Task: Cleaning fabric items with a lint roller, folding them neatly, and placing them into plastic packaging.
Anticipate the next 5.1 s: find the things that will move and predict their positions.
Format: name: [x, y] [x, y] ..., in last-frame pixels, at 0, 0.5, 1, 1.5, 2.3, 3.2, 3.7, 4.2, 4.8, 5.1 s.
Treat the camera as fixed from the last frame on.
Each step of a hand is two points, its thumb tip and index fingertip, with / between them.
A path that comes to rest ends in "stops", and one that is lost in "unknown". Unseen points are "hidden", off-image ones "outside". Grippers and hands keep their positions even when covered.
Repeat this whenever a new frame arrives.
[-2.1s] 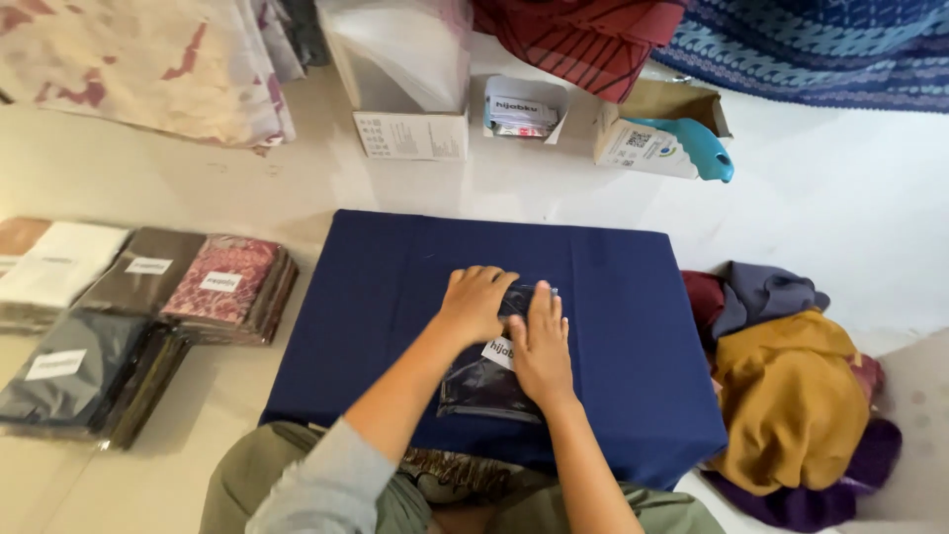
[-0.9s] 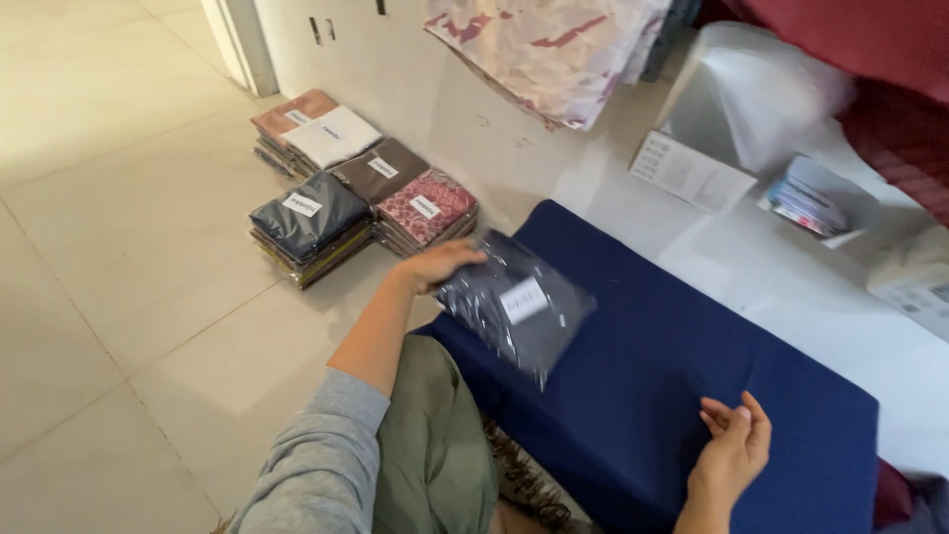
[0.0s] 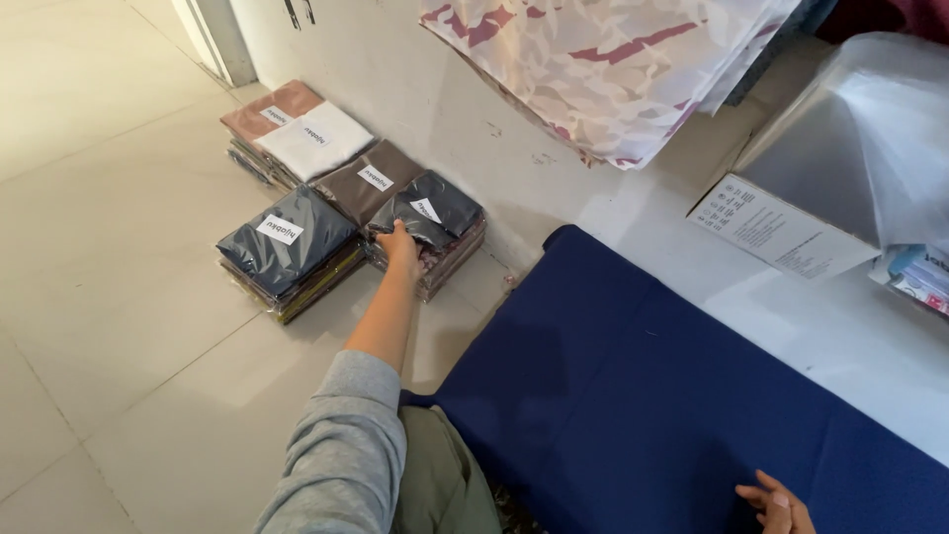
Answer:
left hand: [395, 222]/[394, 230] [392, 233]/[376, 230] [395, 243]/[365, 244] [466, 234]/[412, 217] [632, 442]/[632, 402] [650, 485]/[656, 455] [651, 507]/[658, 490] [585, 533]/outside [496, 471]/[510, 472] [472, 474]/[483, 482]
right hand: [780, 489]/[757, 475] [778, 491]/[752, 474] [781, 494]/[757, 475] [754, 495]/[737, 466] outside outside outside outside outside outside

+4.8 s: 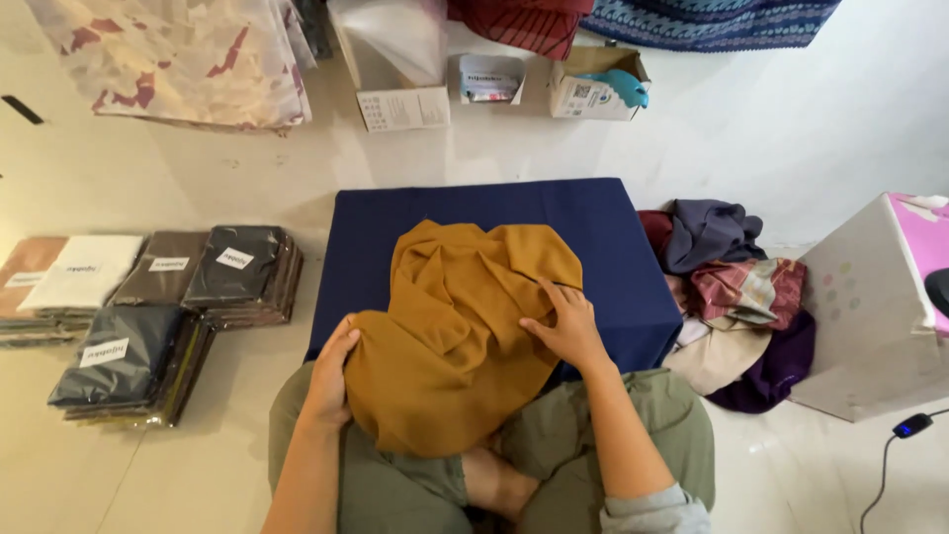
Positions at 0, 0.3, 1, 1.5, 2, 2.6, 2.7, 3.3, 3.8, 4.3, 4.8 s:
mustard yellow cloth: [460, 329] [455, 332] [473, 340] [406, 290] [478, 290] [510, 321] [509, 323] [493, 363] [478, 294] [465, 314] [459, 314]
left hand: [359, 329]/[368, 324] [341, 337]/[351, 336] [524, 282]/[522, 272] [238, 125]/[248, 112] [321, 191]/[329, 201] [448, 272]/[448, 261] [449, 272]/[449, 261] [387, 315]/[399, 305] [335, 211]/[323, 214] [347, 247]/[338, 263] [343, 244]/[340, 268]
right hand: [524, 325]/[538, 280] [566, 293]/[562, 296] [504, 336]/[522, 289] [542, 355]/[548, 351] [699, 260]/[706, 259] [653, 277]/[648, 259] [652, 277]/[639, 265] [720, 251]/[714, 243] [616, 228]/[612, 232] [586, 226]/[601, 211] [593, 217]/[589, 217]

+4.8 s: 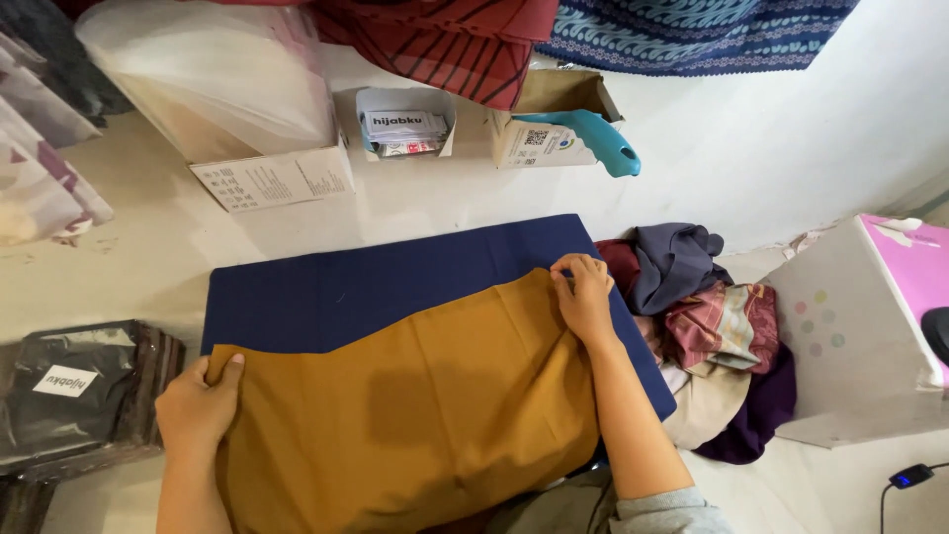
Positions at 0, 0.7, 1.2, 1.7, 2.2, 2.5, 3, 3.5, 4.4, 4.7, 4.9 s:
mustard yellow cloth: [408, 412] [405, 419] [411, 412] [414, 450] outside outside [420, 414] [421, 361] [412, 394] [417, 408] [420, 408]
left hand: [234, 358]/[233, 390] [241, 361]/[233, 379] [241, 355]/[240, 376] [158, 415]/[150, 417] outside outside [87, 296]/[70, 311] [243, 283]/[234, 287] [191, 505]/outside outside outside/[230, 533]
right hand: [558, 274]/[552, 273] [583, 302]/[578, 300] [577, 285]/[572, 281] [665, 322]/[659, 323] [780, 406]/[769, 402] outside [699, 216]/[691, 202] [561, 227]/[562, 226] [625, 383]/[616, 415] [603, 418]/[603, 428] [591, 417]/[601, 430]

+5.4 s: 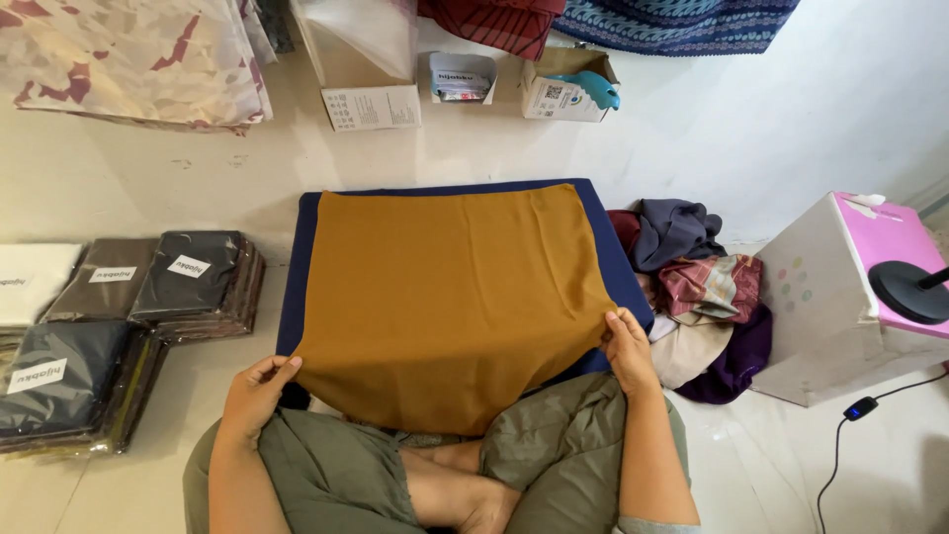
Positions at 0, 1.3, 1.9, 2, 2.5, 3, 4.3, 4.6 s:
left hand: [299, 358]/[300, 372] [292, 352]/[299, 364] [292, 350]/[298, 363] [290, 352]/[296, 361] [274, 350]/[277, 357] [281, 352]/[287, 364] [318, 304]/[305, 308] [364, 241]/[353, 231]
right hand: [610, 313]/[613, 326] [597, 290]/[598, 301] [620, 310]/[639, 301] [618, 310]/[635, 301] [601, 321]/[616, 326] [610, 318]/[624, 317] [613, 269]/[614, 262] [580, 220]/[596, 213]

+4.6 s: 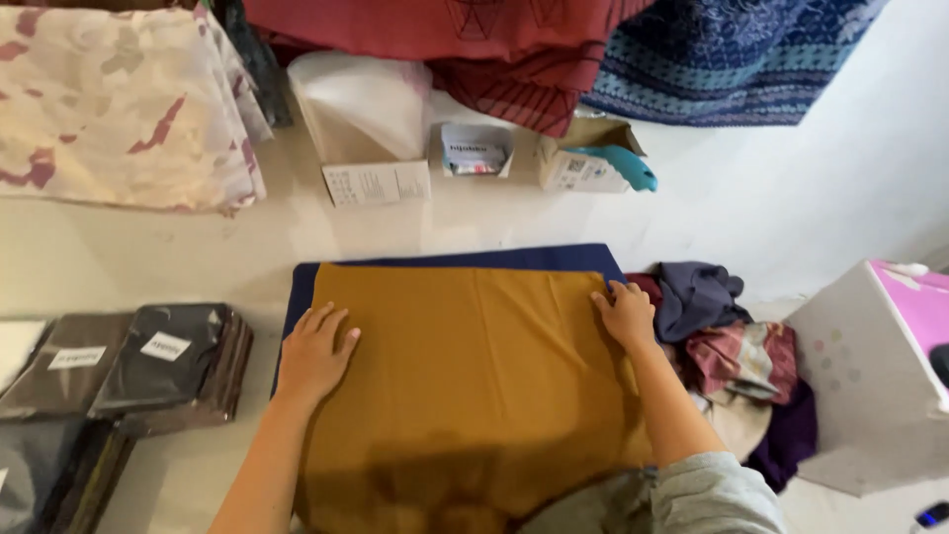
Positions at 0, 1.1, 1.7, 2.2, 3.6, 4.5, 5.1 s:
blue lint roller: [623, 163] [623, 163] [643, 129] [387, 384] [402, 323] [442, 295] [500, 324]
left hand: [355, 331]/[343, 317] [335, 291]/[311, 267] [247, 405]/[254, 381] [259, 397]/[269, 374] [353, 400]/[341, 374] stops
right hand: [593, 294]/[610, 285] [650, 207]/[650, 218] [661, 175]/[673, 135] [424, 419]/[414, 385] [426, 364]/[424, 334] [456, 338]/[461, 305] [512, 373]/[521, 338]

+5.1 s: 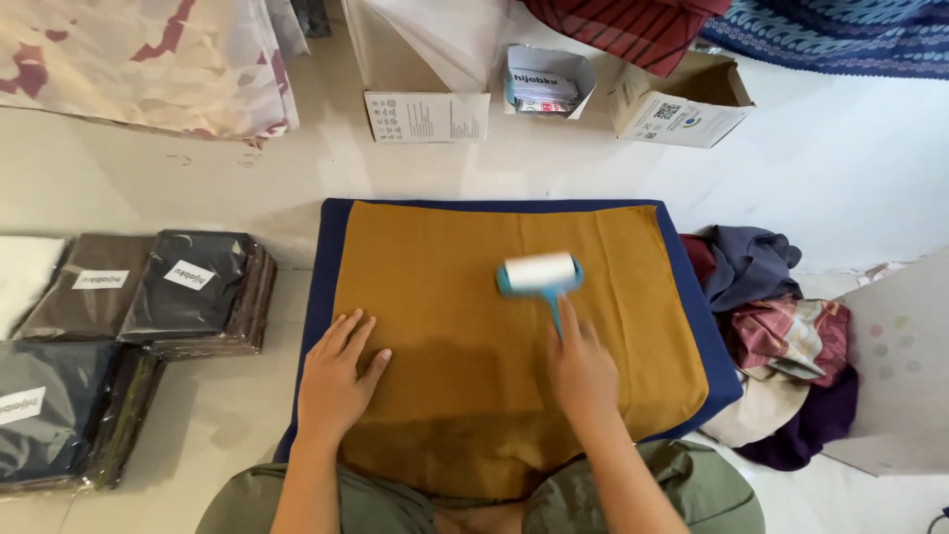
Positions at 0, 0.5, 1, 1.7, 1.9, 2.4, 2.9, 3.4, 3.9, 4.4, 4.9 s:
blue lint roller: [543, 282] [556, 319] [588, 263] [647, 401] [641, 306] [627, 275] [662, 301] [649, 230] [712, 392] [393, 391] [727, 385]
left hand: [387, 354]/[372, 319] [384, 355]/[371, 319] [387, 355]/[372, 320] [381, 354]/[368, 320] [381, 356]/[367, 320] [379, 353]/[366, 320] [379, 355]/[365, 320] [383, 349]/[370, 314] [377, 352]/[367, 320] [352, 359]/[349, 333] [354, 360]/[347, 331]
right hand: [549, 333]/[562, 298] [568, 383]/[575, 341] [595, 307]/[606, 275] [666, 474]/[679, 425] [652, 357]/[665, 323] [630, 317]/[644, 292] [673, 358]/[686, 322] [659, 270]/[671, 238] [759, 458]/[759, 409] [449, 392]/[423, 374] [779, 395]/[748, 363]

